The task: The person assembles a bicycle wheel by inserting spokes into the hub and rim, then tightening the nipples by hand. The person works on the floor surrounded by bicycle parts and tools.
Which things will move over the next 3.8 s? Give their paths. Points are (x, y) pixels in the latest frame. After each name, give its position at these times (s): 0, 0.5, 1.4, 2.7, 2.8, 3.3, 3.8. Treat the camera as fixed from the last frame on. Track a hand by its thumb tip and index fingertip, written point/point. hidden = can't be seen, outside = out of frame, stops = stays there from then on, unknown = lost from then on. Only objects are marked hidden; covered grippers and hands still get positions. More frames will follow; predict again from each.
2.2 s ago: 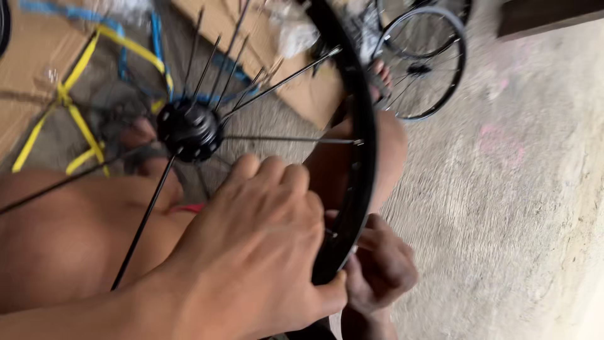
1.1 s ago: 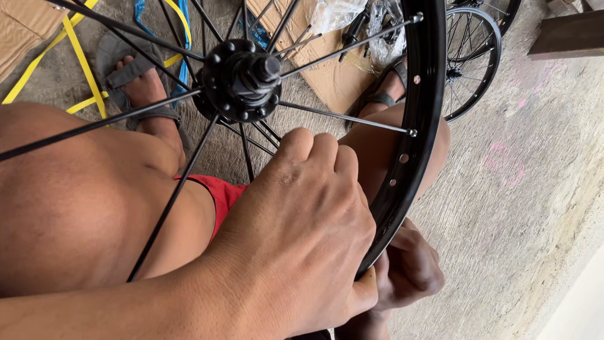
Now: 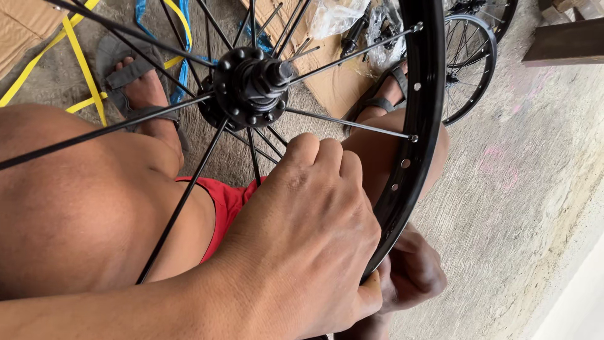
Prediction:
partly laced black bicycle wheel: (245, 89) (245, 89) (249, 85) (224, 106) (225, 120) (234, 77) outside
left hand: (376, 275)/(312, 220) (369, 271)/(311, 219) (364, 261)/(311, 217) (318, 266)/(326, 173) (310, 270)/(311, 178) (333, 259)/(328, 155) (392, 156)/(396, 91)
right hand: (376, 229)/(381, 226) (371, 230)/(382, 224) (370, 217)/(372, 218) (216, 112)/(238, 79) (244, 123)/(262, 84) (282, 65)/(278, 21) outside

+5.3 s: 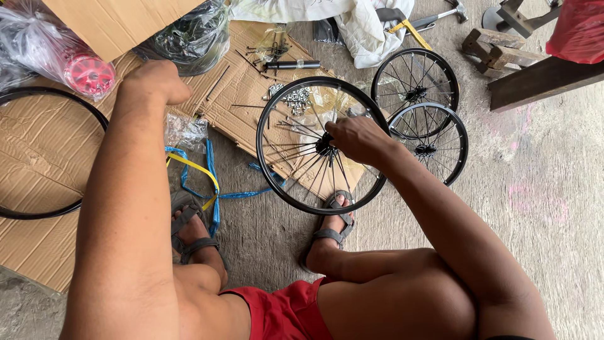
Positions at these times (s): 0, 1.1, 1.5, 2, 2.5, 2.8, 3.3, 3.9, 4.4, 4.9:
partly laced black bicycle wheel: (326, 146) (315, 152) (312, 141) (329, 132) (320, 160) (324, 161) (309, 107) (293, 136) (227, 149) (248, 179)
left hand: (194, 92)/(171, 78) (189, 93)/(178, 83) (224, 98)/(207, 83) (275, 115)/(269, 62) (351, 175)/(352, 146) (352, 162)/(347, 145) (332, 121)/(331, 120) (273, 142)/(258, 133) (228, 160)/(225, 149) (251, 189)/(249, 181)
right hand: (329, 140)/(339, 138) (322, 147)/(334, 143) (326, 135)/(339, 139) (353, 126)/(363, 121) (350, 149)/(352, 132) (354, 142)/(358, 129) (370, 85)/(365, 90) (322, 125)/(314, 124) (347, 151)/(344, 142) (307, 185)/(300, 176)

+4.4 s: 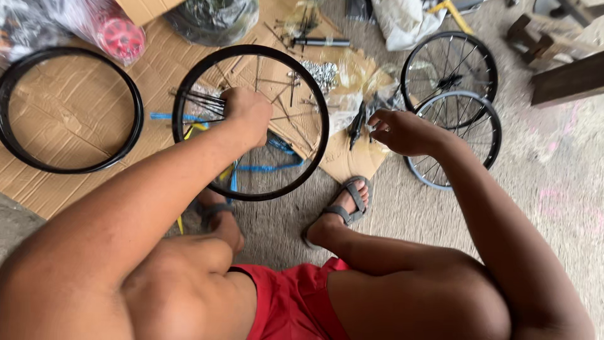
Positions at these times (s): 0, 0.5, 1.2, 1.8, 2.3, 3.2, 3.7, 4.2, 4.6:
partly laced black bicycle wheel: (250, 122) (269, 155) (280, 154) (282, 158) (282, 160) (284, 162) (289, 166) (286, 164) (286, 174)
left hand: (251, 132)/(248, 121) (270, 166)/(269, 157) (294, 172)/(288, 155) (274, 168)/(274, 164) (276, 168)/(276, 166) (279, 166)/(277, 169) unknown
right hand: (373, 134)/(370, 125) (328, 165)/(321, 156) (290, 183)/(288, 172) (288, 181)/(285, 177) (289, 181)/(284, 177) (289, 182)/(284, 184) (303, 177)/(299, 179) (302, 184)/(300, 185) (306, 183)/(303, 185)

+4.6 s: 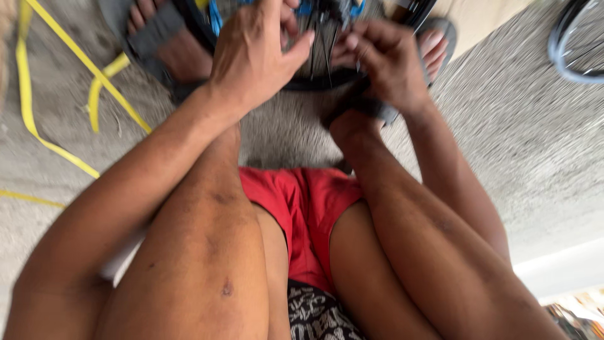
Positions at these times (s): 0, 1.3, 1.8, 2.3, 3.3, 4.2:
partly laced black bicycle wheel: (316, 8) (310, 53) (304, 51) (300, 53) outside outside
left hand: (310, 35)/(294, 10) (291, 51)/(285, 53) unknown
right hand: (352, 37)/(344, 34) (353, 49)/(345, 49) (319, 52)/(317, 55) (328, 66)/(328, 66) (324, 44)/(322, 33) outside

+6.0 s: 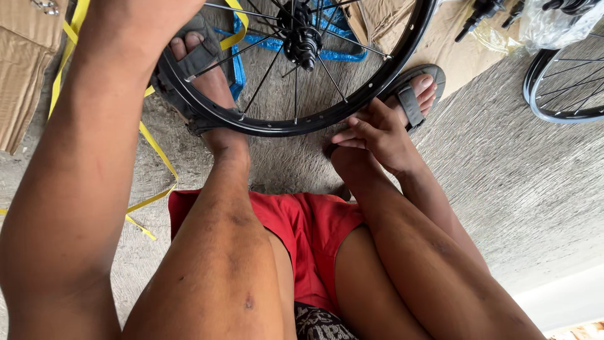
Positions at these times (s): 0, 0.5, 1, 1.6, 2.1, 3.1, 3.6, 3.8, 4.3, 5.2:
partly laced black bicycle wheel: hidden hidden (302, 31) (301, 34) (304, 35) (311, 33) (314, 31) (313, 35) (306, 47) (305, 52)
right hand: (355, 118)/(349, 102) (371, 107)/(366, 99) (376, 106)/(369, 100) (301, 88)/(292, 65) (310, 76)/(310, 69) (332, 72)/(318, 73) (340, 70)/(323, 68) (331, 81)/(318, 74) (320, 104)/(323, 95) (318, 106)/(320, 102)

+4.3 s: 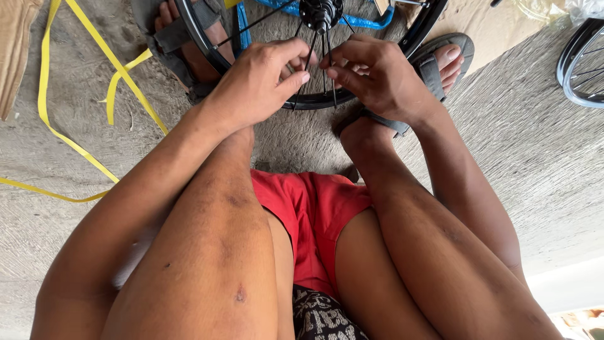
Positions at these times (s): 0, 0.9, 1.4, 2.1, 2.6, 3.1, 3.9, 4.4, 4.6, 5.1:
partly laced black bicycle wheel: (316, 5) (314, 12) (314, 14) (312, 18) (312, 18) (313, 21) (316, 17) (314, 15) (313, 13) outside
left hand: (308, 74)/(308, 63) (323, 68)/(316, 63) (313, 68)/(306, 60) (303, 63)/(303, 53) (302, 70)/(304, 44) (297, 118)/(316, 71) (302, 93)/(343, 68) (298, 97)/(331, 56) (299, 96)/(333, 59) (311, 128)/(336, 69)
right hand: (330, 75)/(333, 64) (327, 76)/(329, 72) (335, 67)/(335, 68) (332, 70)/(335, 67) (333, 71)/(336, 69) (334, 76)/(338, 71) (345, 81)/(336, 67) (341, 81)/(341, 79) (347, 85)/(351, 79) (454, 42)/(446, 31)

